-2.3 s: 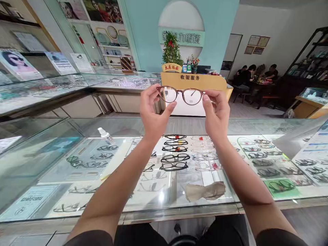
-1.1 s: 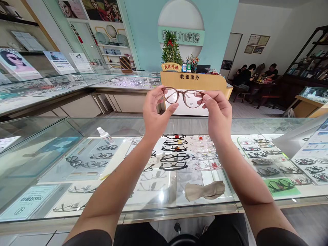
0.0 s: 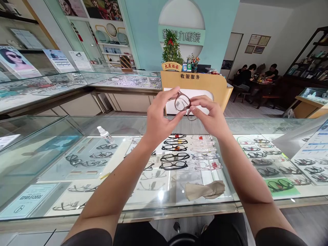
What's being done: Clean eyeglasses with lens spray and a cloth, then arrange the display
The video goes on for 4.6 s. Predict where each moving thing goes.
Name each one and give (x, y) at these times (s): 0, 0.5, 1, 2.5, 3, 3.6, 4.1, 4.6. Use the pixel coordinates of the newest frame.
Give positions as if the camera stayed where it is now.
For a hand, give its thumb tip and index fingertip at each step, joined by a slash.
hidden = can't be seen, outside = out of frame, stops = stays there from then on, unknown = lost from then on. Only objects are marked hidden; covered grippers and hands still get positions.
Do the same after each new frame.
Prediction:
brown round-frame eyeglasses: (187, 106) (189, 103) (182, 98) hidden hidden hidden hidden hidden
thin metal-frame eyeglasses: hidden hidden hidden (151, 141) (153, 136) (160, 133) (183, 142) (185, 145)
left hand: (190, 115)/(180, 90) (180, 105)/(174, 102) (187, 104)/(184, 107) (145, 147)/(146, 147) (144, 142)/(145, 141) (156, 136)/(155, 136) (183, 146)/(181, 145) (184, 149)/(182, 149)
right hand: (189, 108)/(188, 109) (190, 105)/(189, 106) (183, 110)/(179, 107) (202, 135)/(212, 148) unknown

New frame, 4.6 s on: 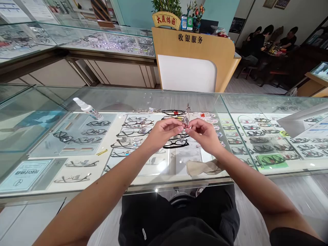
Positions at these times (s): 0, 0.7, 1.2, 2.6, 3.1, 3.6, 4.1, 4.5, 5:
thin metal-frame eyeglasses: (186, 123) (183, 116) (180, 116) (184, 124) (202, 117) (203, 117) (205, 114) (197, 118) (193, 125)
small white lens spray bottle: (86, 108) (86, 108) (86, 108) (86, 108) (86, 108) (86, 110) (132, 102) (158, 125) (171, 129)
left hand: (186, 128)/(182, 128) (181, 122)/(177, 124) (179, 121)/(178, 124) (186, 129)/(182, 132) (136, 97)/(138, 97) (98, 109)/(89, 107) (132, 92)/(137, 96) (144, 99)/(164, 128) (176, 118)/(175, 135)
right hand: (184, 129)/(188, 130) (201, 116)/(201, 119) (198, 121)/(197, 113) (181, 136)/(179, 127) (192, 129)/(189, 126) (199, 122)/(195, 123) (205, 117)/(197, 121) (197, 125)/(189, 130) (191, 131)/(182, 138)

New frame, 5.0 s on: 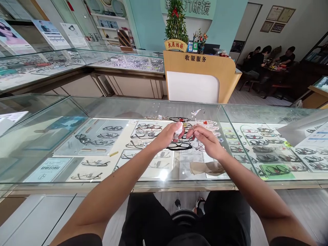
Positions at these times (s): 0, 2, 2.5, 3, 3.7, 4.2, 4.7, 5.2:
thin metal-frame eyeglasses: (196, 127) (213, 113) (214, 113) (218, 109) (218, 110) (218, 110) (218, 110) (221, 109)
small white lens spray bottle: (178, 131) (111, 112) (112, 114) (114, 116) stops
beige cleaning cloth: (207, 168) (207, 168) (207, 168) (207, 168) (207, 168) (216, 166) (215, 163) (211, 167)
left hand: (182, 121)/(181, 137) (119, 105)/(118, 109) unknown
right hand: (194, 132)/(187, 138) (217, 113)/(210, 117) (216, 114)/(210, 117) (221, 110)/(213, 114) (221, 110)/(210, 115) (219, 111)/(211, 115) (220, 111)/(211, 115) (223, 110)/(214, 114)

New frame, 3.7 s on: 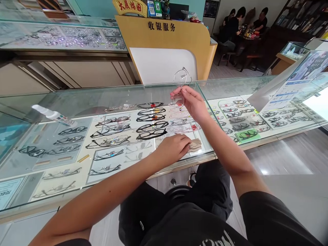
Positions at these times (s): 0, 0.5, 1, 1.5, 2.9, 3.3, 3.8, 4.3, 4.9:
thin metal-frame eyeglasses: (180, 87) (180, 87) (181, 87) (183, 85) (167, 110) (163, 111) (158, 116) stops
beige cleaning cloth: (192, 146) (192, 145) (189, 144) (184, 148) (155, 101) (157, 102) (160, 105) (160, 105) (159, 112)
left hand: (189, 145)/(190, 145) (190, 148)/(188, 146) (186, 138)/(185, 143) (187, 135)/(184, 135) (138, 112)/(146, 92) (146, 111)/(143, 94) (153, 109)/(153, 103) (159, 112)/(155, 106) (153, 104)/(156, 115)
right hand: (182, 86)/(175, 94) (181, 88)/(175, 95) (181, 88)/(175, 95) (184, 85)/(178, 92) (165, 110)/(160, 120) (164, 111)/(161, 122) (160, 118)/(159, 128) (160, 117)/(159, 128) (155, 121)/(156, 132)

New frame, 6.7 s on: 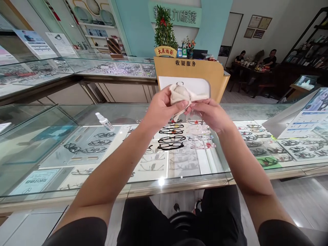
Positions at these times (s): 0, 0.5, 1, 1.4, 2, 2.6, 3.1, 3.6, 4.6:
thin metal-frame eyeglasses: (188, 105) (179, 95) (175, 96) (173, 93) (174, 94) (173, 91) (178, 77) (177, 77) (174, 73)
beige cleaning cloth: (182, 98) (169, 89) (169, 88) (166, 84) (165, 88) (164, 83) (177, 97) stops
left hand: (192, 102)/(184, 96) (171, 85)/(170, 89) (165, 73)/(168, 83) (174, 81)/(169, 84) (166, 77)/(167, 86) (153, 63)/(164, 78) (175, 80)/(178, 95) (179, 83)/(178, 94) (169, 77)/(174, 87)
right hand: (187, 106)/(187, 111) (178, 91)/(178, 98) (172, 95)/(174, 102) (172, 91)/(173, 97) (173, 90)/(173, 97) (174, 86)/(171, 93) (182, 77)/(178, 83) (176, 79)/(171, 82) (176, 79)/(173, 79)

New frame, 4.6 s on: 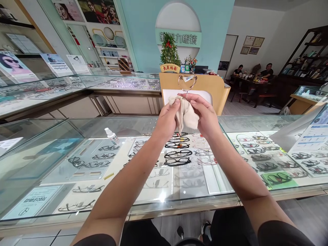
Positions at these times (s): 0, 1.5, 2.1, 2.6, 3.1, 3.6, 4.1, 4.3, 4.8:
thin metal-frame eyeglasses: (186, 94) (195, 96) (180, 107) (166, 124) (172, 112) (184, 107) stops
beige cleaning cloth: (185, 115) (179, 110) (164, 118) (154, 133) (168, 125) (184, 121) (186, 122) stops
left hand: (182, 97)/(184, 104) (177, 94)/(179, 106) (166, 97)/(164, 110) (165, 116)/(154, 127) (175, 120)/(168, 125) (190, 113)/(183, 120) (197, 118)/(186, 121) (197, 124)/(189, 118) (196, 116)/(187, 122)
right hand: (189, 99)/(184, 99) (196, 96)/(195, 101) (186, 111)/(180, 115) (180, 123)/(173, 129) (183, 112)/(178, 114) (186, 106)/(186, 108) (187, 107)/(187, 109) stops

